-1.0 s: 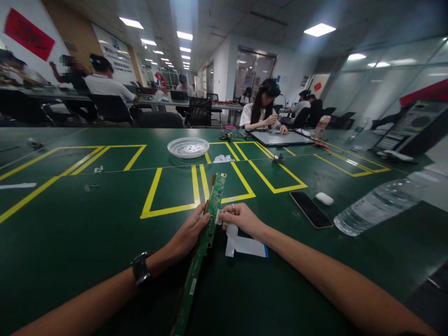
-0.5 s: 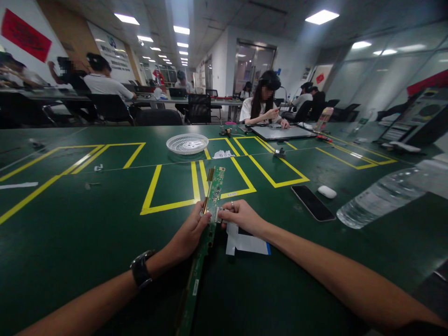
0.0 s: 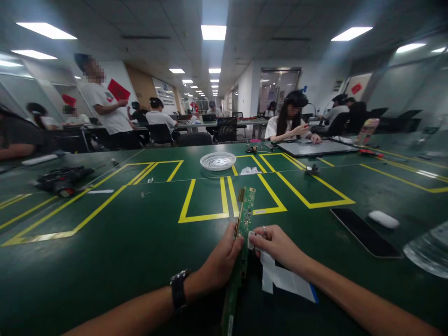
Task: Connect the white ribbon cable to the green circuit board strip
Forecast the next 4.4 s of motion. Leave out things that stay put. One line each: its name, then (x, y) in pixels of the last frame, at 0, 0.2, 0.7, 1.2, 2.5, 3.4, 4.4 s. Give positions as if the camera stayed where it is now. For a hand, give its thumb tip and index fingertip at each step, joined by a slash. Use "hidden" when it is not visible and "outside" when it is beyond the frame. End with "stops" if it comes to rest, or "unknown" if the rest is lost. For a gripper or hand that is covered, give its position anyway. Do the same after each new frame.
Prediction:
green circuit board strip: (239, 259) (238, 257) (236, 265) (231, 265) (213, 247) (225, 247) (234, 248)
white ribbon cable: (280, 277) (279, 279) (277, 277) (273, 273) (282, 247) (279, 249) (280, 251)
left hand: (242, 236)/(247, 230) (243, 237)/(249, 232) (242, 237)/(247, 227) (242, 234)/(243, 227) (224, 219)/(226, 215) (237, 235)/(240, 221) (258, 220)/(252, 206)
right hand: (248, 240)/(249, 249) (249, 240)/(250, 253) (250, 239)/(248, 250) (251, 236)/(258, 247) (266, 216)/(266, 223) (263, 220)/(262, 222) (264, 220)/(262, 224)

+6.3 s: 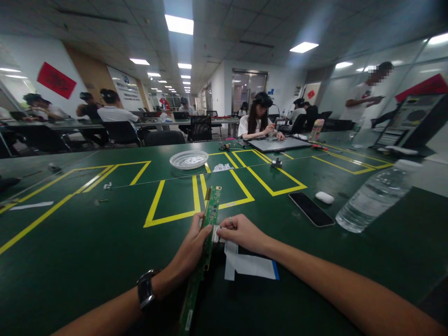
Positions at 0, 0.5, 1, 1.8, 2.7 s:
green circuit board strip: (203, 254) (206, 252) (216, 238) (230, 192) (241, 186)
white ribbon cable: (244, 263) (246, 264) (250, 241) (254, 208) (258, 205)
left hand: (212, 223)/(211, 217) (214, 223)/(215, 218) (198, 206)/(203, 203) (174, 198)/(176, 196) (209, 227)/(215, 226)
right hand: (216, 233)/(219, 241) (217, 235)/(222, 243) (228, 217)/(234, 224) (253, 193)/(251, 189) (255, 196)/(250, 193)

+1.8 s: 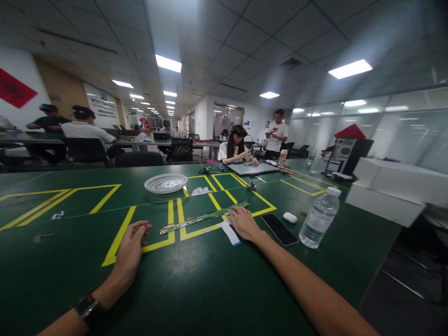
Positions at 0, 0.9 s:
green circuit board strip: (206, 217) (217, 210)
left hand: (145, 227)/(148, 223) (182, 256)/(188, 255)

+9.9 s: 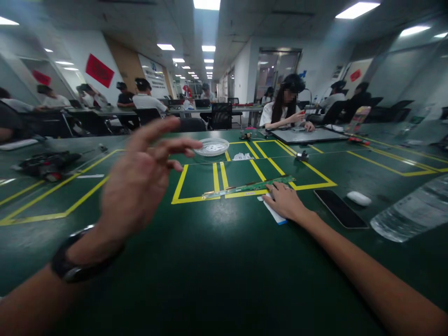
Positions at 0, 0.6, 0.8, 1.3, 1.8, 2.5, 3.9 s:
green circuit board strip: (251, 188) (231, 212) (231, 224) (221, 228) (223, 228) (266, 180) (255, 212)
white ribbon cable: (274, 212) (260, 208) (268, 222) (256, 236) (259, 229) (292, 205) (299, 203)
left hand: (149, 149)/(171, 123) (247, 215)/(251, 202) (244, 212)/(247, 197) (229, 206)/(228, 203) (225, 207)/(219, 192) (216, 200)/(218, 194) (213, 198)/(216, 196)
right hand: (263, 196)/(266, 187) (256, 199)/(258, 193) (255, 203)/(256, 199) (235, 212)/(235, 213) (243, 202)/(243, 208) (282, 183)/(279, 179) (243, 204)/(244, 197)

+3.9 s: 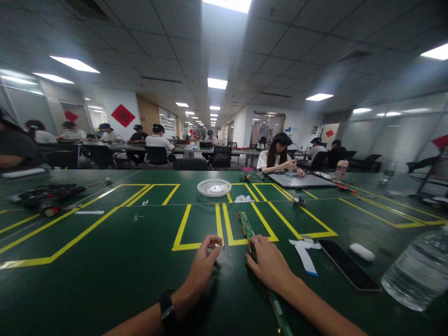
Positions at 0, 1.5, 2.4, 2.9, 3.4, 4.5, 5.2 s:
green circuit board strip: (260, 263) (215, 271) (222, 281) (225, 287) (227, 286) (231, 281) (231, 282)
white ribbon cable: (305, 255) (279, 271) (267, 308) (263, 323) (265, 319) stops
left hand: (220, 244)/(222, 243) (220, 246)/(222, 242) (231, 253)/(231, 249) (235, 259)/(236, 252) (236, 260)/(237, 253) (236, 262)/(238, 253) (236, 264)/(240, 253)
right hand: (248, 253)/(249, 245) (268, 248)/(267, 248) (245, 261)/(243, 261) (242, 265)/(245, 275) (243, 266)/(245, 276) (240, 270)/(246, 278) (240, 271)/(245, 287)

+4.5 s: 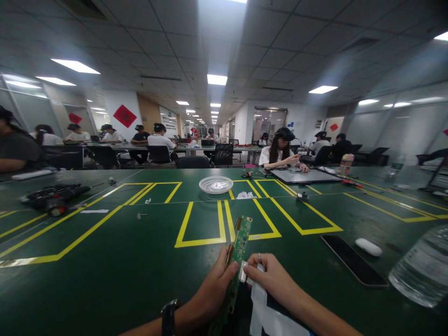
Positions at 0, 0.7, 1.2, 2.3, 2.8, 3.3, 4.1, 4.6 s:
green circuit board strip: (233, 278) (233, 279) (234, 279) (234, 278) (235, 279) (268, 236) (276, 214) (276, 213)
white ribbon cable: (269, 316) (269, 317) (270, 319) (269, 317) (271, 313) (297, 246) hidden hidden
left hand: (238, 259)/(241, 250) (238, 261)/(242, 250) (239, 263)/(244, 250) (240, 263)/(244, 250) (237, 257)/(239, 249) (214, 233)/(214, 231) (223, 238)/(224, 237) (226, 242)/(228, 243)
right hand: (243, 267)/(249, 275) (243, 268)/(248, 283) (242, 269)/(249, 285) (242, 268)/(249, 285) (247, 262)/(252, 279) (294, 228)/(295, 222) (284, 225)/(284, 213) (286, 220)/(280, 212)

